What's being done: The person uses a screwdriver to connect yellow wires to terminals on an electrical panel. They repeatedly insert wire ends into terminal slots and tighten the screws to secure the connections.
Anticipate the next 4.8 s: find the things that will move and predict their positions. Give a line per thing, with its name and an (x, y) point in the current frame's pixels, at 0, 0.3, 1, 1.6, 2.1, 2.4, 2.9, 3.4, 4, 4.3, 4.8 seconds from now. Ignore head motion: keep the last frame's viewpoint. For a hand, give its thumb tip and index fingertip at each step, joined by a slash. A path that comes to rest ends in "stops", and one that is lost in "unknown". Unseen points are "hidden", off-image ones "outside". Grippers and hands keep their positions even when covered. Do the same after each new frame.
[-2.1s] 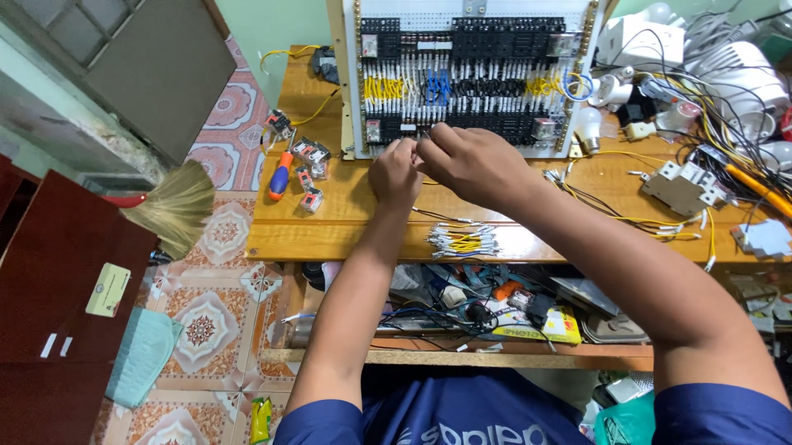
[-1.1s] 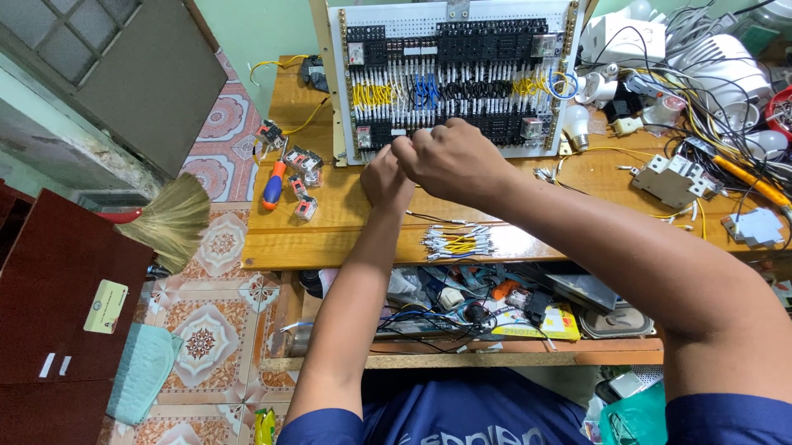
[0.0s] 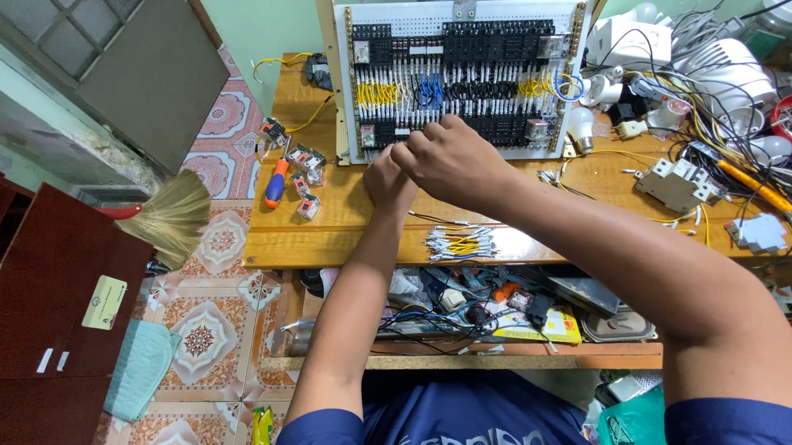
blue and orange screwdriver: hidden hidden (467, 151) (641, 208) (637, 215) (622, 219) (622, 218) (621, 219) (620, 217) (639, 217) (511, 166)
left hand: (410, 159)/(406, 163) (411, 159)/(408, 163) (416, 159)/(411, 165) (402, 165)/(394, 180) (371, 160)/(364, 159) (374, 160)/(354, 149) (392, 175)/(389, 165) (399, 172)/(393, 171) (414, 186)/(409, 182) (405, 175)/(403, 180) (406, 167)/(402, 162)
right hand: (411, 163)/(414, 155) (406, 155)/(419, 152) (454, 151)/(468, 146) (678, 191)/(675, 196) (677, 204)/(674, 214) (657, 206)/(655, 214) (658, 208)/(656, 214) (656, 207)/(655, 214) (654, 207)/(654, 213) (677, 201)/(668, 199) (488, 184)/(490, 165)

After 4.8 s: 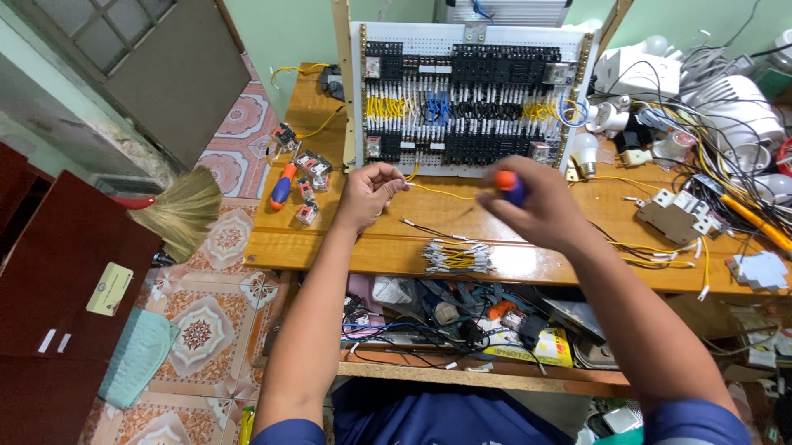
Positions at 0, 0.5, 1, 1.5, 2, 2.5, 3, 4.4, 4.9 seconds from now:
blue and orange screwdriver: (505, 187) (421, 172) (433, 176) (424, 186) (425, 185) (425, 185) (422, 183) (423, 186) (428, 181)
yellow wire with white ends: (443, 193) (404, 180) (410, 184) (412, 196) (413, 194) (411, 194) (453, 219) (403, 189) (398, 207)
left hand: (406, 181)/(403, 176) (399, 176)/(396, 170) (401, 184)/(404, 174) (403, 196)/(409, 187) (403, 198)/(408, 188) (403, 197)/(409, 188) (407, 183)/(403, 166) (391, 178)/(389, 155) (378, 179)/(374, 172)
right hand: (481, 203)/(484, 185) (415, 192)/(414, 177) (422, 190)/(426, 183) (423, 201)/(419, 191) (421, 201)/(418, 190) (419, 200)/(417, 192) (417, 200)/(415, 191) (416, 201)/(415, 193) (419, 193)/(418, 185)

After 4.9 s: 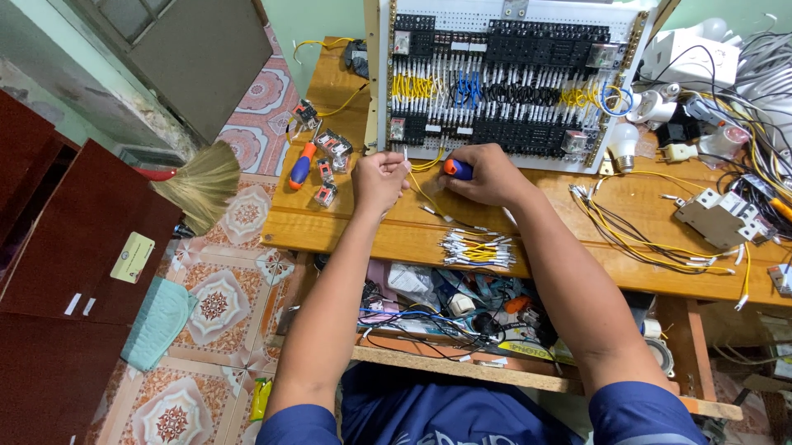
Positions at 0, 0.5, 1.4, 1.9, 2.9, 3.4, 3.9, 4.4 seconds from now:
blue and orange screwdriver: (458, 169) (458, 170) (459, 169) (459, 168) (459, 169) (455, 173) (453, 160) (426, 165)
right hand: (447, 182)/(447, 173) (447, 184)/(447, 174) (448, 183)/(449, 174) (448, 183)/(450, 173) (447, 184)/(448, 175) (443, 184)/(444, 175) (429, 173)/(435, 155) (414, 176)/(418, 159)

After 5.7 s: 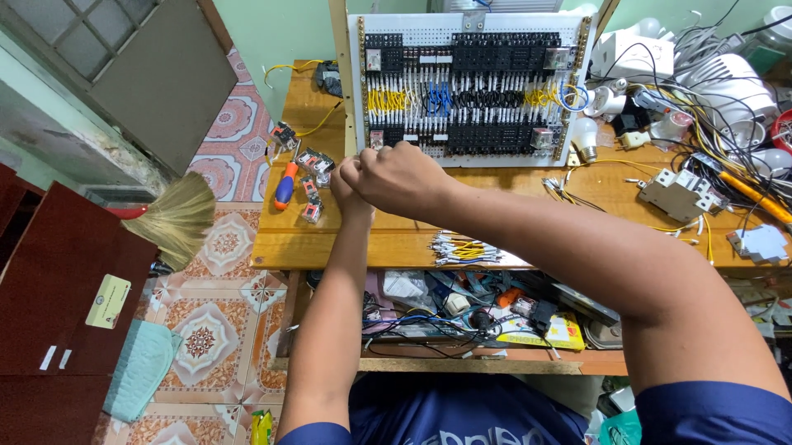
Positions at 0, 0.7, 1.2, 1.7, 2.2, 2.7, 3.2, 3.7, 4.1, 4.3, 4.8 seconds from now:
blue and orange screwdriver: hidden hidden (424, 164) (449, 161) (448, 158) (449, 158) (454, 155) (465, 153) (465, 155) stops
yellow wire with white ends: hidden hidden (399, 188) (407, 174) (412, 172) (414, 171) (417, 170) (415, 179) stops
left hand: (367, 166)/(371, 168) (368, 161)/(366, 166) (383, 166)/(375, 163) (381, 169)/(374, 164) (410, 178)/(411, 169) (408, 178)/(412, 171) (410, 176)/(411, 170) (432, 180)/(431, 170) (438, 173)/(433, 173) stops
right hand: (373, 175)/(359, 167) (366, 176)/(363, 168) (409, 188)/(416, 167) (438, 170)/(434, 162) (441, 163)/(437, 146) (441, 164)/(439, 147) (444, 162)/(443, 150) (443, 162)/(442, 153) stops

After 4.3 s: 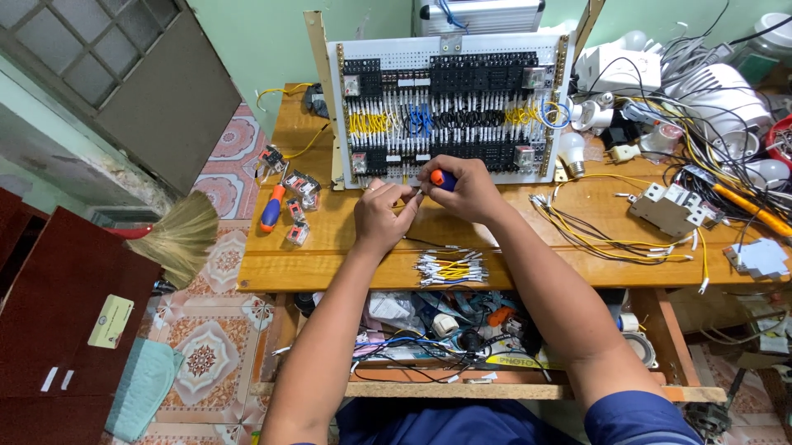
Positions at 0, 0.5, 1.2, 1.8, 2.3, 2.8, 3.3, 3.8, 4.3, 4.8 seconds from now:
yellow wire with white ends: (402, 203) (401, 202) (395, 203) (392, 202) (395, 206) (393, 203) (392, 202) (401, 190) (367, 188) (366, 189)
left hand: (420, 197)/(414, 199) (419, 195)/(416, 197) (419, 194)/(415, 194) (418, 194)/(420, 199) (421, 195)/(413, 192) (418, 191)/(418, 193) (412, 189)/(408, 189) stops
right hand: (426, 191)/(421, 181) (424, 190)/(421, 181) (424, 192)/(419, 185) (423, 193)/(420, 185) (425, 190)/(422, 184) (425, 190)/(422, 183) (428, 184)/(427, 170) (436, 170)/(434, 157) stops

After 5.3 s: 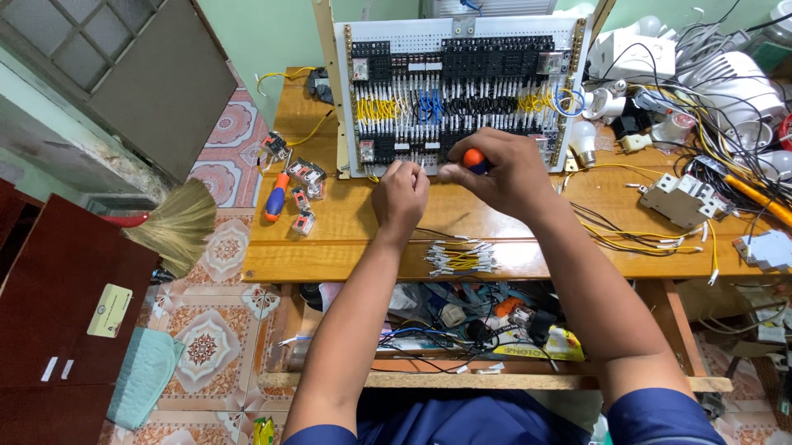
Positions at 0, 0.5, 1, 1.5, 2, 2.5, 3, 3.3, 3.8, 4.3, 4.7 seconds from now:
blue and orange screwdriver: (474, 162) (452, 163) (452, 170) (425, 177) (431, 170) (423, 166) hidden hidden hidden hidden hidden
right hand: (443, 168)/(453, 158) (438, 170)/(442, 152) (426, 175)/(432, 159) (425, 195)/(425, 188) (419, 183)/(415, 177) (423, 177)/(401, 172) (417, 183)/(404, 184) (417, 177)/(408, 182) (415, 184)/(406, 186) (419, 185)/(404, 179) (427, 177)/(409, 173)

